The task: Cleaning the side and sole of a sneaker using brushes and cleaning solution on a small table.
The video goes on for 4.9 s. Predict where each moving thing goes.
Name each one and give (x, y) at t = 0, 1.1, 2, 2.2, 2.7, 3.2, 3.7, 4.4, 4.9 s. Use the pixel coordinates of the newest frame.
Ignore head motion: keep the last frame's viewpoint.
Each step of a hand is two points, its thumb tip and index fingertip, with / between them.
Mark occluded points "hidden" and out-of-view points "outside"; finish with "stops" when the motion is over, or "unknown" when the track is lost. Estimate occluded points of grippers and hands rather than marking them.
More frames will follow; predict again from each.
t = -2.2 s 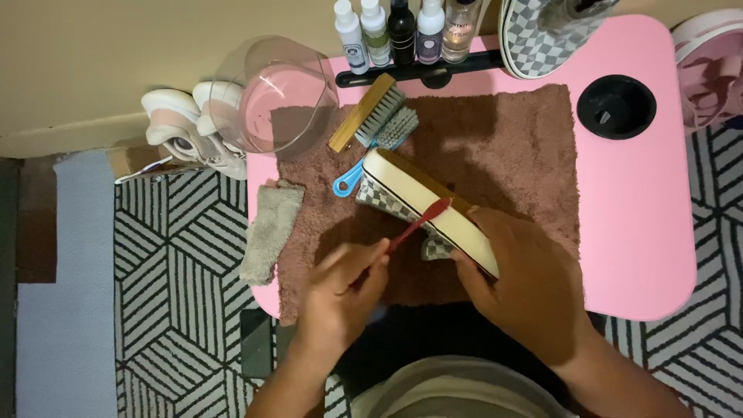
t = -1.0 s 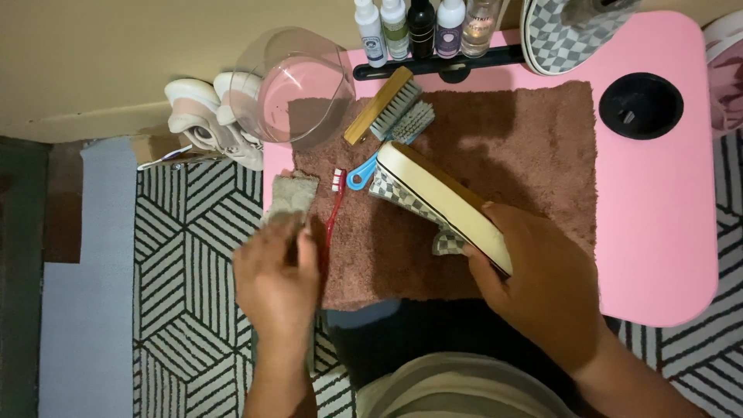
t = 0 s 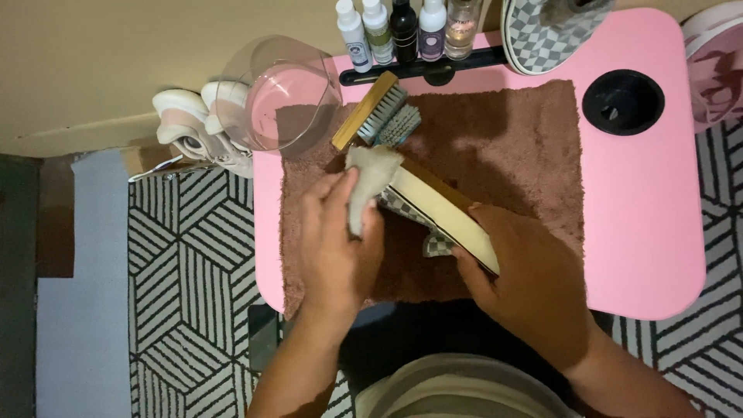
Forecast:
red toothbrush: (324, 223) (324, 223) (324, 223) (324, 223) (324, 223) (324, 223) (324, 223) (327, 234) (303, 259)
folded grey cloth: (369, 186) (439, 186) (415, 172) (435, 187) (403, 178) (373, 253) (273, 199) (275, 225) (275, 225)
left hand: (374, 207)/(353, 172) (426, 237)/(433, 202) (403, 213)/(412, 180) (419, 232)/(430, 196) (380, 215)/(400, 184) (357, 242)/(370, 217) (305, 225)/(278, 192) (330, 244)/(314, 225) (299, 262)/(294, 242)
right hand: (462, 250)/(473, 211) (463, 246)/(471, 207) (460, 248)/(472, 208) (462, 248)/(469, 208) (463, 246)/(473, 206) (460, 251)/(472, 208) (460, 253)/(473, 212) (461, 260)/(474, 209) (493, 284)/(488, 216)

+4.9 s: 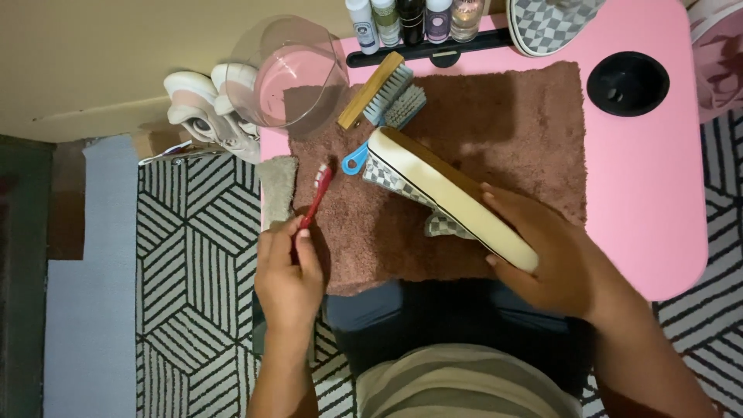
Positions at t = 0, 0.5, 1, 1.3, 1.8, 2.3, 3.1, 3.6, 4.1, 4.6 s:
red toothbrush: (306, 221) (242, 140) (242, 102) (245, 104) (242, 111) (325, 183) (423, 245) (401, 226) (416, 239) (413, 228)
left hand: (302, 236)/(298, 217) (234, 164)/(230, 151) (230, 117)/(243, 112) (233, 118)/(243, 120) (222, 130)/(232, 123) (314, 210)/(324, 196) (414, 258)/(421, 261) (389, 244)/(390, 234) (401, 258)/(401, 247) (393, 249)/(398, 244)
right hand: (492, 259)/(488, 191) (496, 254)/(490, 189) (487, 258)/(488, 198) (490, 258)/(489, 195) (488, 264)/(489, 197) (501, 252)/(490, 184) (509, 250)/(503, 200) (513, 250)/(496, 203) (506, 256)/(488, 211) (508, 255)/(488, 211)

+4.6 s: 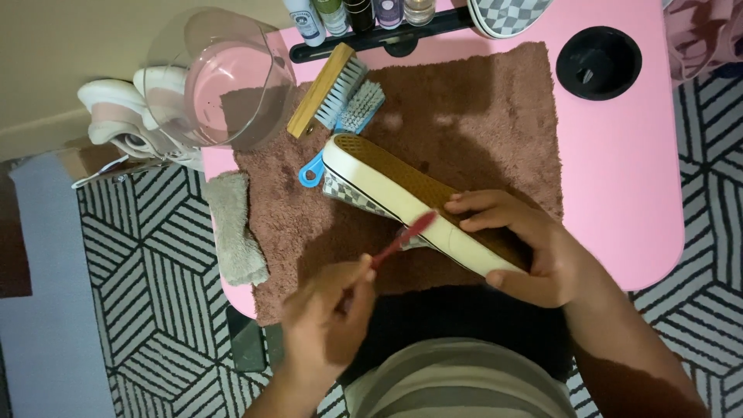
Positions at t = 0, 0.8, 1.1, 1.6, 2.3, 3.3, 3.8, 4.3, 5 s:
red toothbrush: (382, 255) (375, 256) (377, 259) (383, 263) (385, 265) (385, 263) (367, 248) (390, 264) (377, 255)
left hand: (363, 275)/(368, 273) (362, 276)/(363, 273) (360, 276)/(364, 272) (369, 281)/(374, 266) (363, 276)/(365, 272) (371, 280)/(369, 267) (355, 266)/(354, 257) (373, 276)/(374, 277) (355, 267)/(361, 270)

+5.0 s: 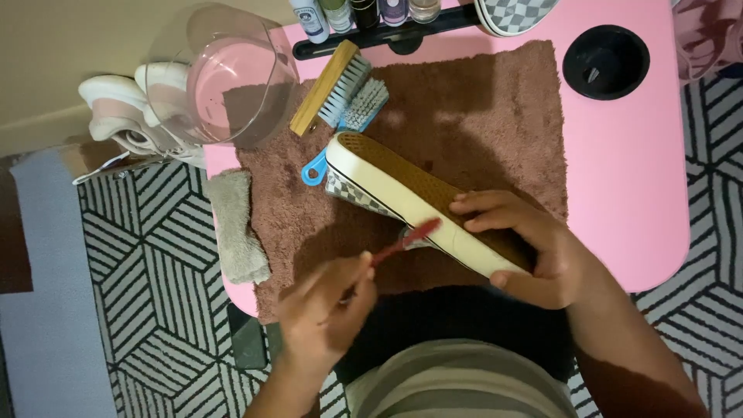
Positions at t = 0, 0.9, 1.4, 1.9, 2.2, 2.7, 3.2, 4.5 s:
red toothbrush: (381, 255) (385, 260) (388, 264) (369, 251) (373, 253) (396, 268) (374, 248) (374, 248)
left hand: (359, 268)/(365, 271) (370, 269)/(372, 274) (382, 274)/(377, 274) (362, 263)/(360, 260) (360, 264)/(363, 264) (383, 279)/(382, 273) (362, 266)/(362, 258) (363, 264)/(361, 256)
right hand: (492, 275)/(469, 227) (501, 259)/(478, 213) (504, 258)/(481, 213) (504, 257)/(481, 210) (500, 260)/(480, 213) (498, 268)/(474, 217) (494, 275)/(469, 225) (494, 273)/(468, 225)

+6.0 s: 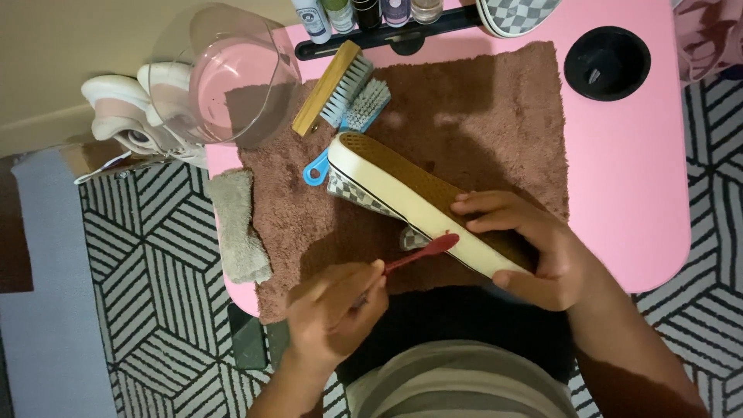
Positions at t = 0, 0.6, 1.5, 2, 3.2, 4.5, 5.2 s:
checkered slip-on sneaker: (427, 207) (426, 208) (429, 213) (430, 221) (432, 212) (428, 209) (419, 212)
red toothbrush: (392, 266) (379, 260) (373, 281) (372, 278) (389, 269) (357, 267) (282, 241)
left hand: (383, 275)/(377, 269) (358, 270)/(364, 270) (359, 276)/(358, 285) (366, 279)/(369, 272) (373, 279)/(373, 266) (348, 275)/(346, 262) (293, 252)/(277, 242)

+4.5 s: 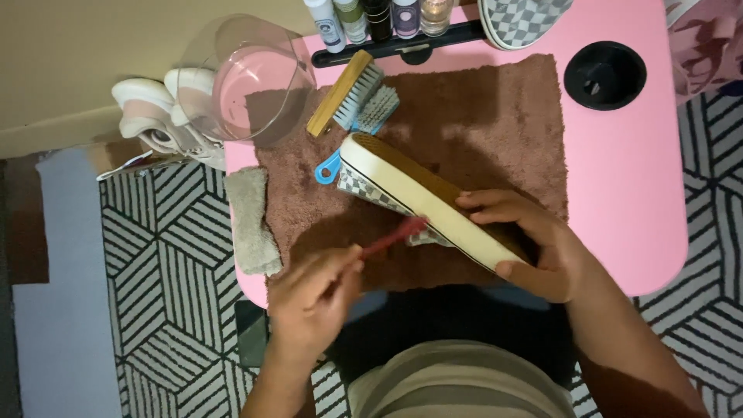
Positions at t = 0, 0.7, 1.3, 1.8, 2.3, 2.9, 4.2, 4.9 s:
red toothbrush: (365, 253) (294, 231) (311, 226) stops
folded grey cloth: (252, 221) (252, 221) (245, 204) (331, 248) (407, 207) (433, 202) (418, 210) (400, 214)
left hand: (355, 266)/(354, 251) (304, 244)/(288, 235) (252, 223)/(238, 204) (329, 237)/(333, 193) (401, 231)/(402, 194) (416, 233)/(428, 192) (399, 234)/(407, 200) (383, 234)/(388, 198)

